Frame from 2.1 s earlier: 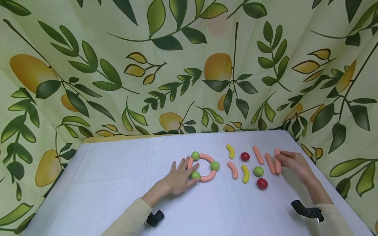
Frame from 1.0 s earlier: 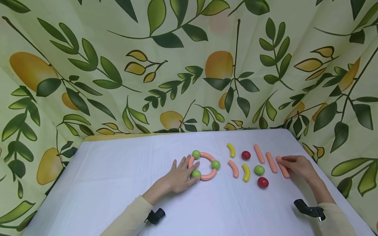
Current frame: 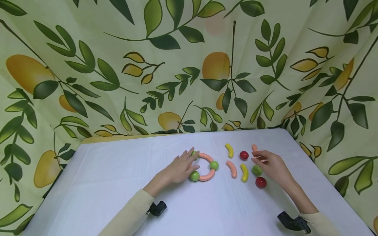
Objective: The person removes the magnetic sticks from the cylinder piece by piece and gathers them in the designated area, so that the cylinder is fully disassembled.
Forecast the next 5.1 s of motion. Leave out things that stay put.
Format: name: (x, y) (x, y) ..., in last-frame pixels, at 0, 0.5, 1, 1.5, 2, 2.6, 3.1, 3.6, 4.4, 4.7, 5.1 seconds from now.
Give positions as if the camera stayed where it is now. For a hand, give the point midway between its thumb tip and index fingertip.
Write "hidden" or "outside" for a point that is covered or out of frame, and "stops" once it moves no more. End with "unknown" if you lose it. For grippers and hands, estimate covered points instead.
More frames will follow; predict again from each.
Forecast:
green magnetic ball: (194, 176) (194, 176) (195, 181) (207, 178) (210, 176) (210, 176) (209, 175) (210, 175) (212, 172) (212, 173) (220, 173)
green magnetic ball: (194, 155) (194, 155) (189, 158) (187, 164) stops
green magnetic ball: (214, 165) (214, 165) (211, 165) (205, 157) stops
curved pink magnetic stick: (189, 167) (189, 171) (188, 176) (194, 178) stops
curved pink magnetic stick: (206, 156) (206, 156) (201, 158) (194, 157) stops
curved pink magnetic stick: (207, 177) (207, 177) (208, 178) (211, 168) (211, 164) stops
left hand: (201, 160) (199, 160) (194, 165) (191, 173) (196, 180) (203, 188) (204, 190) unknown
right hand: (256, 160) (222, 165) (212, 167) (210, 158) (213, 159) (212, 178) (209, 180) (210, 178) (210, 173) (212, 175) (220, 174)

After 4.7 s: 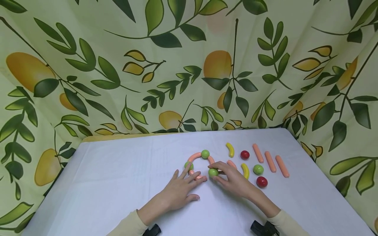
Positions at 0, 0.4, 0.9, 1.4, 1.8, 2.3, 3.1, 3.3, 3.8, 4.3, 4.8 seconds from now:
green magnetic ball: (213, 172) (221, 172) (235, 173) (258, 171) (272, 175) (275, 180) stops
right hand: (212, 174) (221, 174) (236, 174) (260, 173) (273, 176) (277, 182) (275, 175) (267, 174) (228, 172) (213, 165) (211, 165)

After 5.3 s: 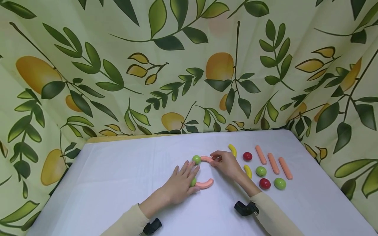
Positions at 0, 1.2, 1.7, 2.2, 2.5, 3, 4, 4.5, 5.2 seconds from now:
curved pink magnetic stick: (205, 185) (206, 187) (205, 187) (206, 187) (208, 180) (218, 173) (243, 174) (244, 188) (246, 192)
right hand: (212, 162) (209, 187) (207, 191) (206, 189) (209, 184) (219, 176) (245, 172) (246, 186) (249, 191)

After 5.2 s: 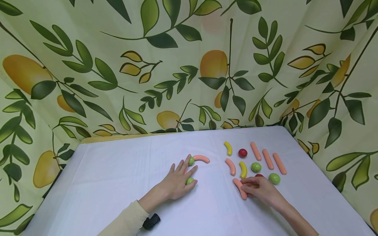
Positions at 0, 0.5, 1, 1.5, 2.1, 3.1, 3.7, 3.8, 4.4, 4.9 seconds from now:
green magnetic ball: (190, 182) (190, 182) (190, 182) (190, 182) (191, 183) (206, 178) (207, 172) stops
green magnetic ball: (191, 161) (191, 161) (191, 161) (191, 161) (191, 161) (184, 171) stops
curved pink magnetic stick: (185, 172) (185, 172) (185, 172) (185, 172) (184, 175) (193, 180) (196, 179) stops
curved pink magnetic stick: (201, 158) (201, 158) (201, 158) (201, 158) (201, 157) (185, 159) (181, 161) stops
right hand: (244, 187) (247, 186) (235, 182) (206, 182) (190, 186) (204, 182) (206, 176) (206, 176) (206, 175) (206, 171)

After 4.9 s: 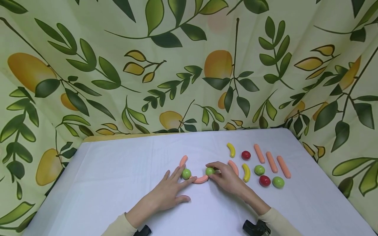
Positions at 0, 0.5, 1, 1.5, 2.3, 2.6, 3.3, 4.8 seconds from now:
green magnetic ball: (210, 171) (210, 170) (209, 168) (212, 165) (232, 174) (243, 178) (257, 190) hidden
left hand: (195, 190) (195, 189) (195, 189) (196, 189) (195, 188) (195, 188) (195, 189) (189, 175)
right hand: (209, 173) (210, 171) (209, 169) (212, 165) (232, 176) (244, 179) (259, 190) (240, 180)

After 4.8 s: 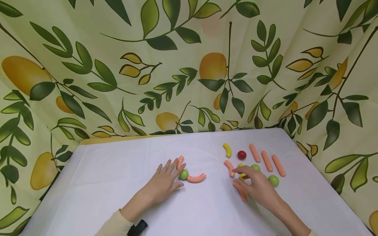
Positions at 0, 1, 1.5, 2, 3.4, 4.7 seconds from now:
green magnetic ball: (184, 174) (186, 178) (186, 184) stops
curved pink magnetic stick: (197, 179) (198, 178) (197, 180) (197, 180) (206, 175) (248, 161)
curved pink magnetic stick: (180, 162) (177, 166) (175, 173) stops
left hand: (185, 175) (189, 180) (191, 190) stops
right hand: (236, 179) (202, 178) (201, 176) (199, 182) (204, 179) (249, 161)

